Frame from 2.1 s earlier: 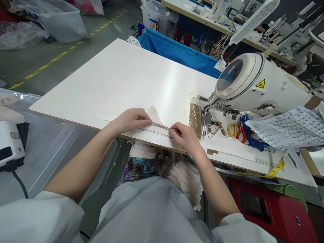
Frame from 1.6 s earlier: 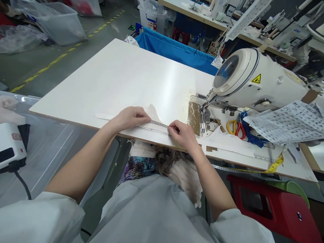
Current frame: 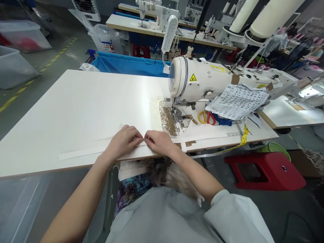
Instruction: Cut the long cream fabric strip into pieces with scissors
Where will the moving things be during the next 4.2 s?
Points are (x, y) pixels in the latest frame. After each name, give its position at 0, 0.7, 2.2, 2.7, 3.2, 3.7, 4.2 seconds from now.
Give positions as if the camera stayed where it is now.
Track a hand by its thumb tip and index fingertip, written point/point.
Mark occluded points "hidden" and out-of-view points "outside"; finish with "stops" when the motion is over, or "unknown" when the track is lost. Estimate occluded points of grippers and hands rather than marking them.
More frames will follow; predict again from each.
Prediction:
yellow and white measuring tape: (144, 140) (154, 138) (170, 138) (176, 135) (181, 138) (185, 138) (186, 137)
long cream fabric strip: (139, 140) (141, 139) (143, 139) (144, 142) (147, 143) (149, 143) (150, 144)
left hand: (143, 138)/(140, 141) (143, 138)/(140, 142) (159, 136)/(157, 139) (175, 136)/(173, 137) (177, 135)/(174, 139) stops
right hand: (145, 139)/(146, 140) (164, 137)/(164, 140) (179, 138)/(180, 140) (178, 138)/(180, 140) (188, 138)/(187, 139) (197, 138)/(196, 138) (199, 138)/(198, 140)

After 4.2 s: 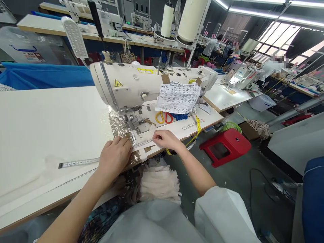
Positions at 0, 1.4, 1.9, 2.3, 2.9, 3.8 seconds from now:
yellow and white measuring tape: (143, 143) (145, 142) (145, 144) (192, 128) stops
long cream fabric strip: (92, 167) (93, 168) (89, 170) (102, 161) (107, 187) (91, 229)
left hand: (129, 146)/(128, 151) (131, 147)/(128, 151) (129, 150)/(126, 154) (111, 181)/(114, 169) (50, 217)/(59, 214) (98, 195)/(98, 207)
right hand: (155, 140)/(154, 142) (158, 139)/(157, 140) (161, 144)/(160, 145) (162, 147)/(158, 144) (151, 163)/(147, 158) (104, 204)/(114, 205)

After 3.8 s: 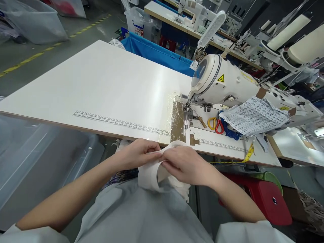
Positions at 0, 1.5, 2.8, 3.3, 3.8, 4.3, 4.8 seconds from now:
long cream fabric strip: (152, 172) (162, 168) (166, 169) (167, 181) (170, 185) (172, 175) (163, 165)
left hand: (165, 154)/(156, 161) (170, 157)/(159, 159) (152, 167)/(145, 171) (140, 165)/(131, 169) (143, 172)/(143, 174) (142, 157)/(140, 160) (140, 137)/(138, 144)
right hand: (164, 163)/(170, 168) (171, 153)/(172, 155) (186, 167)/(188, 173) (194, 196)/(196, 204) (197, 194)/(199, 201) (208, 184)/(211, 191) (187, 174)/(188, 181)

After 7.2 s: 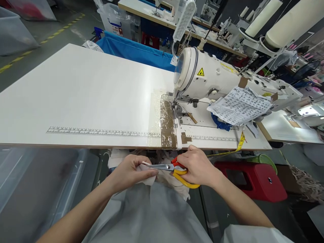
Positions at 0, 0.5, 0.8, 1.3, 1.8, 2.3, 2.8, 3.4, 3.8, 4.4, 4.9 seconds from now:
long cream fabric strip: (150, 175) (149, 174) (143, 173) (129, 186) (124, 189) (123, 158) stops
red and yellow scissors: (175, 169) (173, 169) (210, 135) (212, 128) (212, 128) (212, 128) (212, 128) (212, 128) (212, 128) (206, 117) (207, 118)
cream fabric strip: hidden hidden hidden hidden hidden (170, 175) (169, 172) (164, 176) (171, 173) (164, 181) (164, 183)
left hand: (159, 171)/(148, 178) (161, 170)/(151, 176) (149, 169)/(142, 173) (123, 194)/(115, 202) (122, 178)/(124, 178) (110, 166)/(112, 155) (163, 182)/(167, 184) (162, 185)/(158, 193) (171, 169)/(167, 180) (168, 178)/(161, 185) (135, 175)/(131, 180)
right hand: (176, 170)/(183, 168) (173, 171)/(182, 171) (198, 137)/(206, 141) (152, 167)/(153, 166) (137, 177)/(133, 169) (170, 172)/(169, 173) (176, 172)/(174, 176) (168, 176)/(168, 179) (181, 165)/(179, 169) (206, 125)/(204, 120) (187, 176)/(187, 179)

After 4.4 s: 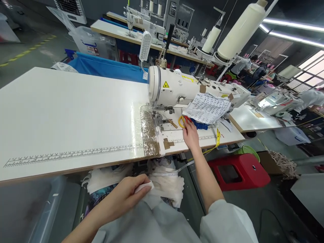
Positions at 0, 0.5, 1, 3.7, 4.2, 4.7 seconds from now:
cream fabric strip: (148, 191) (148, 191) (144, 134) (152, 143) (142, 146) (110, 179)
left hand: (151, 186)/(146, 195) (114, 191)/(110, 198) (22, 144)/(42, 138) unknown
right hand: (184, 128)/(182, 124) (169, 180)/(171, 183) (198, 141)/(193, 135) (187, 142)/(188, 135) (184, 144)/(186, 136) (160, 178)/(159, 170)

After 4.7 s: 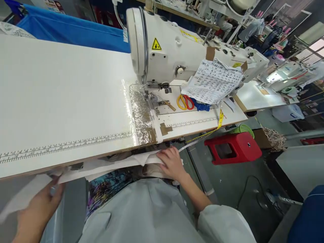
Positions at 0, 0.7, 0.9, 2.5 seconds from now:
cream fabric strip: hidden (155, 163) (158, 169) (110, 140)
left hand: (70, 183)/(70, 182) (157, 161)/(156, 171) (156, 166)/(154, 175) outside
right hand: (159, 164)/(156, 157) (155, 171)/(156, 175) (162, 168)/(159, 168) (191, 123)/(189, 123)

